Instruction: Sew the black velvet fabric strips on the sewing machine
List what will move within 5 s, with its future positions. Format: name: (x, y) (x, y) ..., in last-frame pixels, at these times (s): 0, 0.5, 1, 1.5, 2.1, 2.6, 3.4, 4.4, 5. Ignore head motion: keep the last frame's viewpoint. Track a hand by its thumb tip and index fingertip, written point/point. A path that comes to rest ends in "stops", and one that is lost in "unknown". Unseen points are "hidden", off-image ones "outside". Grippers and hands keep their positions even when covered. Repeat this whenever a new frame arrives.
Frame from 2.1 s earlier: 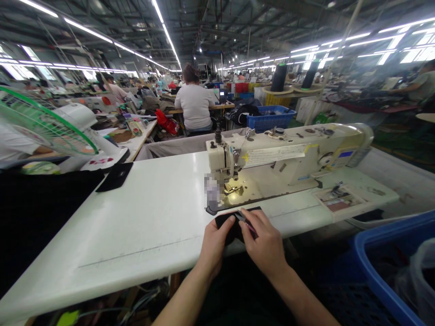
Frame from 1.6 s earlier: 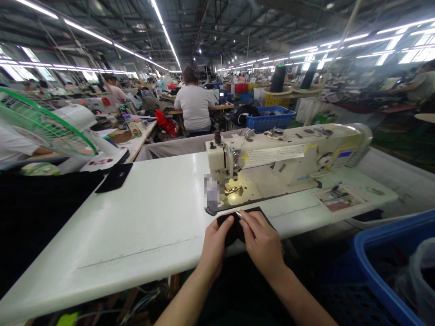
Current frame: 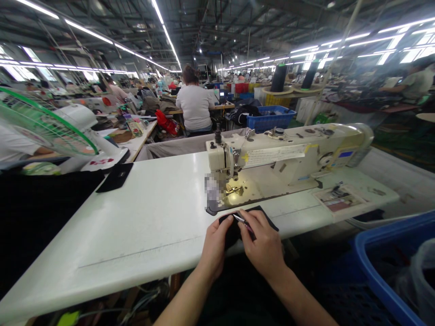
right hand: (245, 223)/(240, 210) (245, 223)/(240, 210) (246, 221)/(242, 209) (246, 221)/(242, 209) (246, 221)/(242, 209) (246, 222)/(242, 209) (247, 220)/(242, 207) (256, 217)/(249, 206) (246, 220)/(241, 207)

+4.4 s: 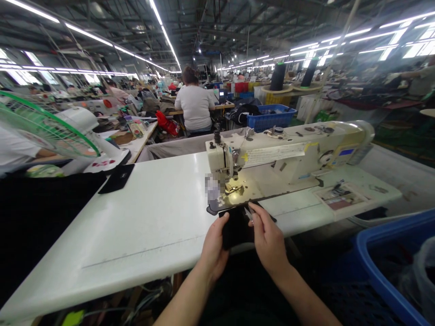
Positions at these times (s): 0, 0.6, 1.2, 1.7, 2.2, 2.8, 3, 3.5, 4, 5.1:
left hand: (230, 213)/(236, 214) (233, 215)/(238, 216) (233, 215)/(238, 217) (233, 215)/(238, 213) (233, 215)/(238, 212) (235, 214)/(239, 214) (235, 215)/(240, 215) (236, 215)/(241, 216) (235, 217)/(240, 216) (238, 217)/(242, 215)
right hand: (256, 216)/(249, 205) (246, 220)/(242, 206) (247, 221)/(243, 207) (247, 220)/(244, 206) (245, 221)/(242, 208) (245, 220)/(241, 208) (247, 220)/(242, 206) (248, 220)/(243, 207) (251, 217)/(248, 205) (250, 220)/(249, 207)

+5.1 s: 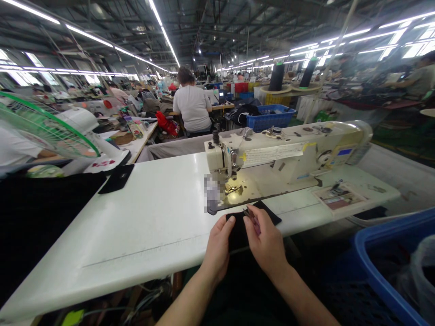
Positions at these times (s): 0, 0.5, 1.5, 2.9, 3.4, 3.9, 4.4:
black velvet fabric piece: (239, 230) (238, 224) (238, 231) (236, 214) (238, 216) (237, 217) (241, 228)
left hand: (236, 217)/(241, 214) (230, 211)/(228, 210) (244, 220)/(242, 223) (228, 234)/(238, 234) (234, 239)/(241, 241) (234, 229)/(234, 233) (237, 223)/(237, 218)
right hand: (248, 219)/(247, 207) (247, 219)/(248, 219) (249, 218)/(246, 218) (250, 221)/(247, 215) (251, 223)/(244, 212) (245, 218)/(248, 226) (262, 194)/(259, 200)

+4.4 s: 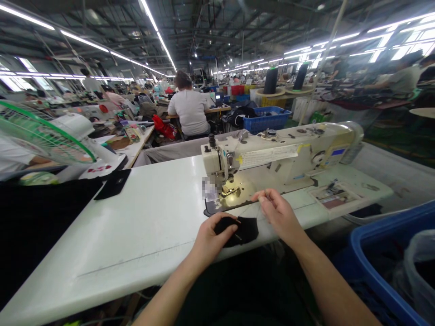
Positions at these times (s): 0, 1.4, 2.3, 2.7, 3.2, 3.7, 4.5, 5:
black velvet fabric piece: (239, 230) (229, 243) (235, 239) (237, 236) stops
purple-handled thread snips: hidden hidden hidden (259, 223) (255, 222) stops
left hand: (235, 225)/(235, 221) (236, 228)/(236, 209) (236, 224)/(232, 206) (242, 222)/(238, 216) (235, 218)/(237, 218) (239, 218)/(240, 219) (240, 219)/(243, 214) (241, 219)/(243, 218)
right hand: (259, 196)/(256, 202) (242, 221)/(236, 214) (260, 205)/(261, 214) (243, 219)/(245, 224) (263, 209)/(258, 208) (248, 219)/(246, 214) stops

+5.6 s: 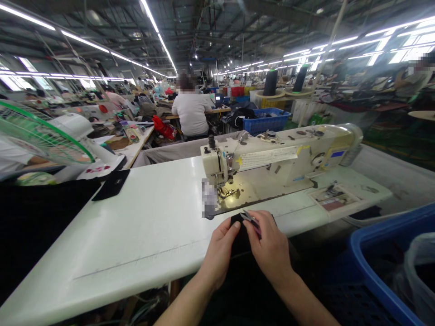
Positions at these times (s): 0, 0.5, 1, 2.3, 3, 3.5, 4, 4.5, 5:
black velvet fabric piece: (241, 235) (242, 236) (234, 240) (236, 240) (237, 241) stops
purple-handled thread snips: (252, 222) (260, 216) (244, 226) (248, 226) (247, 226) (247, 227) (247, 228) (244, 223) (246, 226)
left hand: (242, 223)/(245, 218) (237, 220)/(240, 219) (235, 220)/(238, 224) (235, 221)/(240, 224) (237, 221)/(245, 219) (237, 221)/(245, 221) (238, 221)/(247, 220) (239, 223)/(247, 222) (237, 220)/(244, 216)
right hand: (250, 222)/(248, 215) (253, 216)/(255, 208) (243, 225)/(241, 217) stops

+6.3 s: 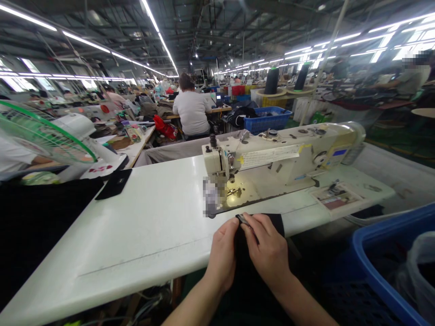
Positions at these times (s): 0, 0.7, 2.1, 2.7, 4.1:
black velvet fabric piece: (242, 242) (241, 242) (246, 239) (243, 232) (249, 242)
purple-handled thread snips: (245, 221) (250, 227) (261, 214) (264, 227) (276, 222)
left hand: (238, 219)/(247, 224) (238, 219)/(247, 216) (236, 219)/(244, 219) (233, 225)/(233, 228) (235, 229)/(239, 232)
right hand: (248, 225)/(243, 215) (248, 226)/(243, 215) (257, 217)/(259, 207) (252, 224)/(261, 229) (255, 228)/(258, 234)

